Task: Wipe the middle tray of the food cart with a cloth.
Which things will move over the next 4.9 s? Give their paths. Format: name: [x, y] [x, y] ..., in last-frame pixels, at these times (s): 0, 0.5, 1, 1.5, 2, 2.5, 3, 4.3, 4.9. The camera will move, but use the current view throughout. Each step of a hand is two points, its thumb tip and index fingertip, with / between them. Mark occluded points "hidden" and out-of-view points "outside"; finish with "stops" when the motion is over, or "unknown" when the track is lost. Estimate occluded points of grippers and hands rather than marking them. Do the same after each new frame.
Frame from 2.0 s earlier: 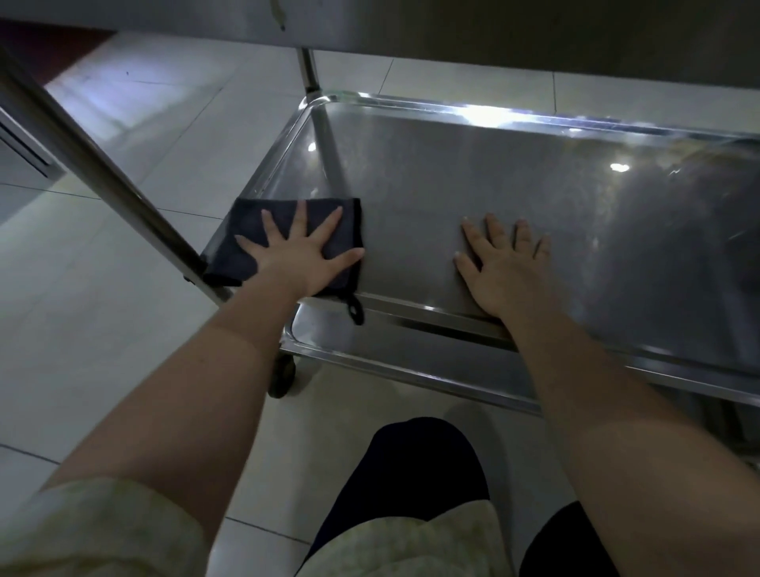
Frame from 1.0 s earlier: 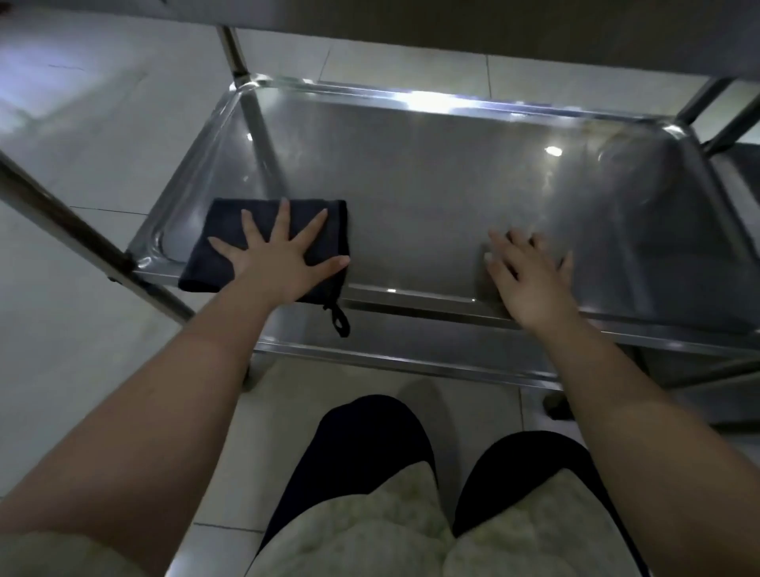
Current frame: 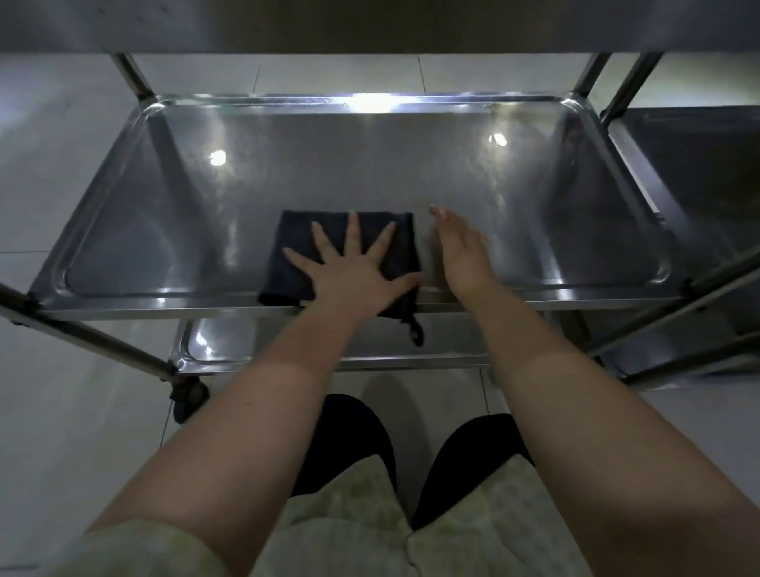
dark gray folded cloth: [343, 262] [391, 253] [535, 245] [385, 259] [388, 257] [440, 276] [521, 384] [497, 335] [507, 292]
left hand: [422, 273]/[390, 223] [317, 230]/[311, 203] [315, 237]/[311, 208] [311, 234]/[310, 207] [356, 218]/[356, 200] [384, 240]/[402, 226] [486, 357]/[491, 348] [424, 313]/[418, 290] [424, 313]/[420, 290]
right hand: [438, 212]/[425, 211] [372, 236]/[382, 204] [488, 234]/[507, 203] [411, 211]/[411, 192] [416, 218]/[419, 204] [503, 260]/[483, 242] [580, 382]/[561, 362] [474, 341]/[484, 313] [470, 281]/[486, 263]

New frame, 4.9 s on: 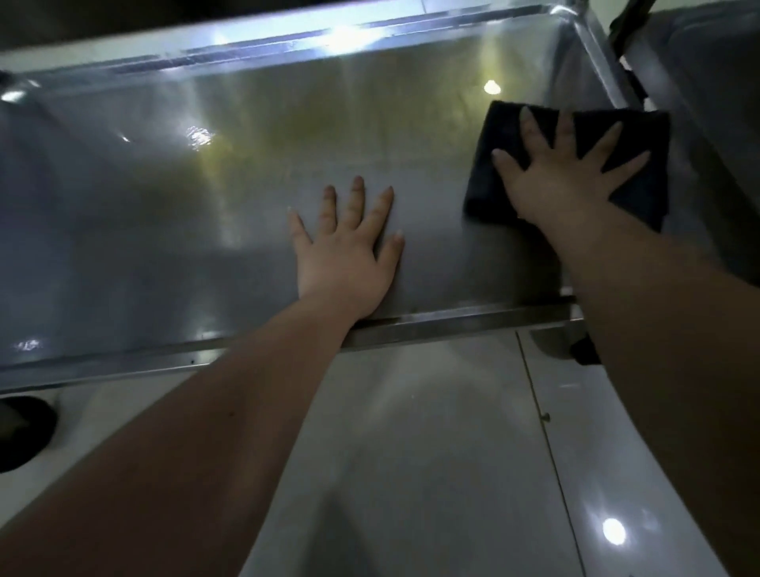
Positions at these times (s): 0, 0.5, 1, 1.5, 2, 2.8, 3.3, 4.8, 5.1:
dark gray folded cloth: [570, 167] [495, 274] [445, 165] [419, 171] [552, 207] [609, 240] [375, 271] [385, 174] [382, 184]
left hand: [396, 230]/[386, 183] [356, 206]/[355, 163] [346, 201]/[336, 158] [343, 203]/[330, 161] [351, 201]/[341, 160] [329, 211]/[329, 170] [271, 243]/[271, 200] [263, 239]/[268, 195] [265, 237]/[268, 193]
right hand: [491, 152]/[521, 115] [421, 281]/[433, 220] [379, 170]/[389, 125] [352, 185]/[359, 139] [480, 201]/[501, 155] [531, 235]/[558, 183] [297, 289]/[313, 227] [319, 177]/[332, 136] [317, 188]/[333, 144]

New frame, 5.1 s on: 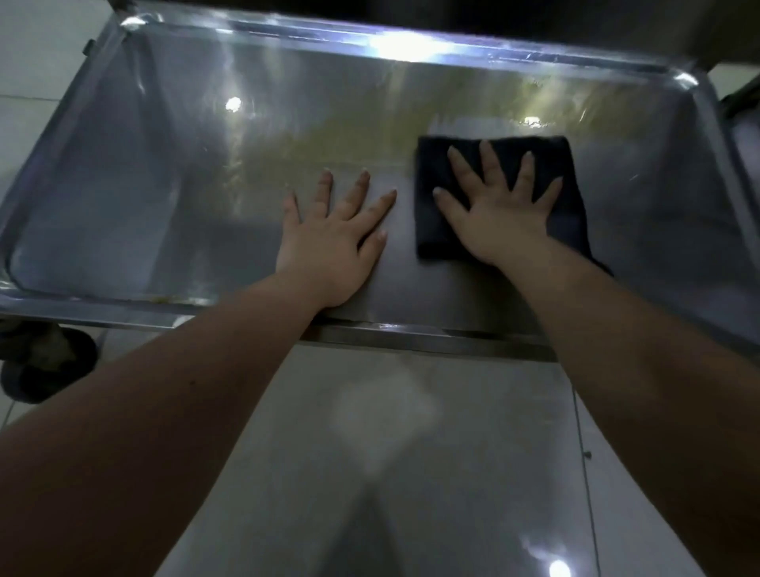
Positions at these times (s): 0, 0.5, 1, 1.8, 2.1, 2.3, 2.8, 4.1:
dark gray folded cloth: [500, 200] [504, 187] [485, 289] [314, 238] [342, 279] [231, 231] [372, 185] [301, 161]
left hand: [384, 225]/[390, 183] [382, 226]/[389, 185] [377, 220]/[384, 179] [362, 249]/[362, 197] [393, 304]/[399, 248] [286, 248]/[277, 193] [436, 185]/[429, 162] [371, 170]/[364, 127]
right hand: [438, 189]/[457, 150] [444, 174]/[463, 138] [426, 283]/[443, 231] [489, 259]/[513, 214] [430, 246]/[440, 203] [429, 247]/[440, 203] [433, 247]/[449, 206] [446, 226]/[469, 182]

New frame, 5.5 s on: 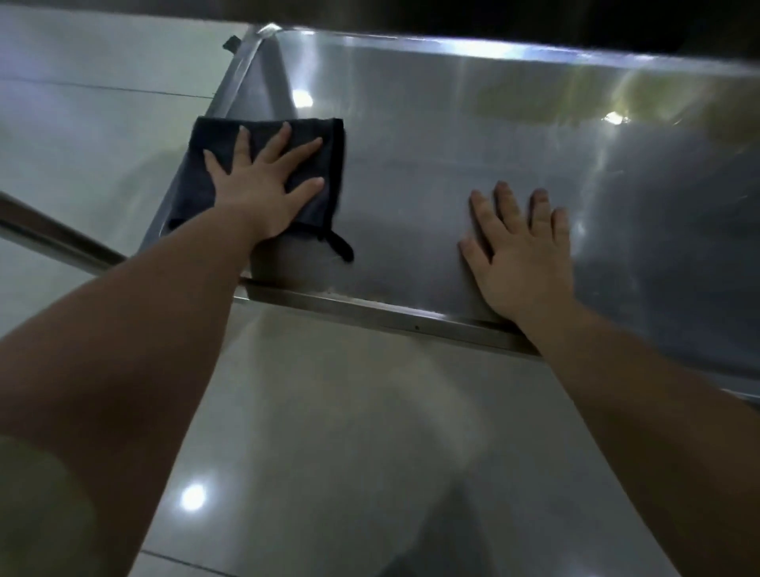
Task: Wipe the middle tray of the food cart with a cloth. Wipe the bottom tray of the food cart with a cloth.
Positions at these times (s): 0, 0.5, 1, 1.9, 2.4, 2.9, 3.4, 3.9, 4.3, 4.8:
dark gray folded cloth: [259, 178] [375, 197] [333, 239] [356, 253] [334, 237] [452, 254] [511, 265] [481, 290] hidden hidden
left hand: [317, 180]/[313, 141] [434, 213]/[436, 165] [403, 251]/[397, 197] [433, 272]/[421, 210] [408, 258]/[393, 197] [542, 280]/[518, 216] [465, 218]/[455, 183] [423, 253]/[417, 240] unknown
right hand: [466, 235]/[481, 190] [467, 237]/[490, 190] [465, 235]/[486, 189] [570, 262]/[591, 220] [577, 261]/[594, 218] [601, 244]/[603, 215] [557, 220]/[553, 185] [546, 263]/[549, 253] unknown

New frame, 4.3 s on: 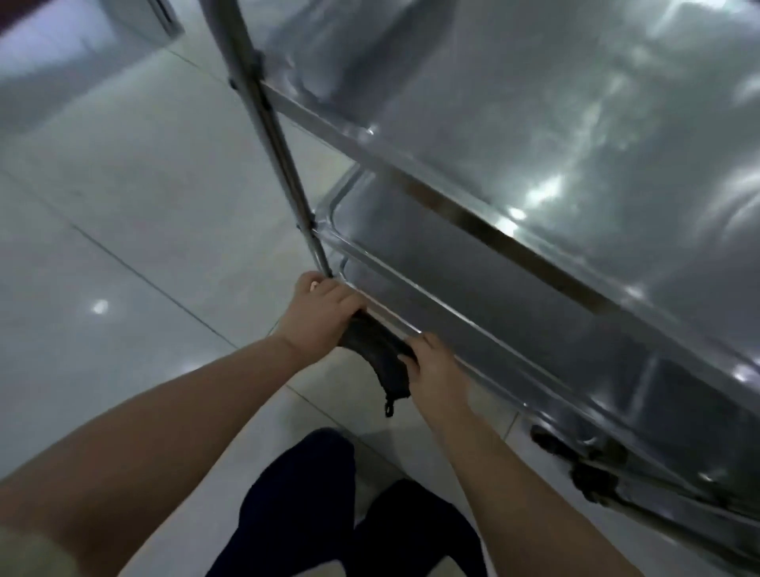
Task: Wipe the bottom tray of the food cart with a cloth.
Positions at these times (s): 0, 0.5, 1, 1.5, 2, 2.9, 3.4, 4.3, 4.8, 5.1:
dark gray folded cloth: [378, 347] hidden hidden outside outside outside outside outside [592, 132] [534, 201]
right hand: [409, 358]/[405, 351] outside unknown

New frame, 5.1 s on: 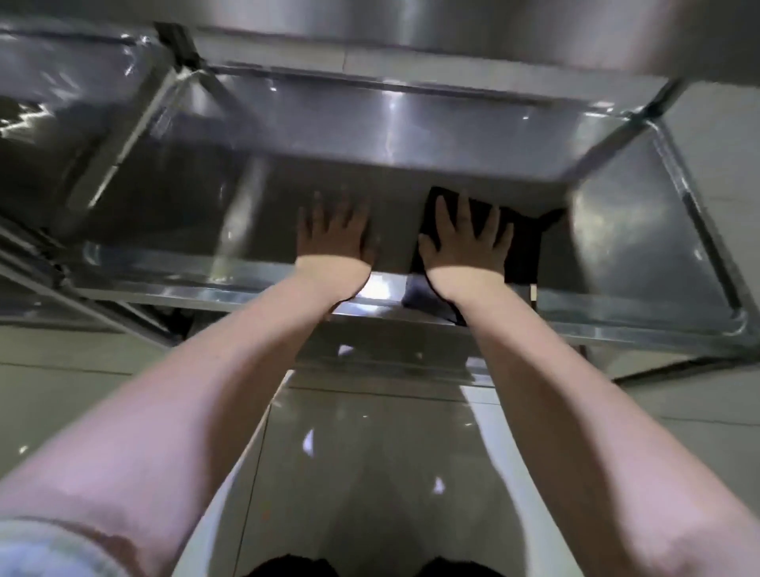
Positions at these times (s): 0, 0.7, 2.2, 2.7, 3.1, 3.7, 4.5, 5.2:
dark gray folded cloth: [475, 256] [454, 257] [704, 274] [658, 266] [594, 275] [556, 268] [433, 261] [369, 246]
left hand: [373, 241]/[367, 199] [383, 230]/[383, 195] [520, 242]/[518, 207] [517, 237]/[518, 203] [516, 237]/[517, 204] [506, 225]/[505, 205] [463, 247]/[447, 207] [408, 243]/[403, 208]
right hand: [421, 237]/[445, 201] [409, 234]/[423, 197] [652, 250]/[663, 218] [616, 241]/[626, 208] [544, 251]/[548, 216] [509, 242]/[519, 208] [488, 231]/[496, 208] [423, 237]/[425, 206]

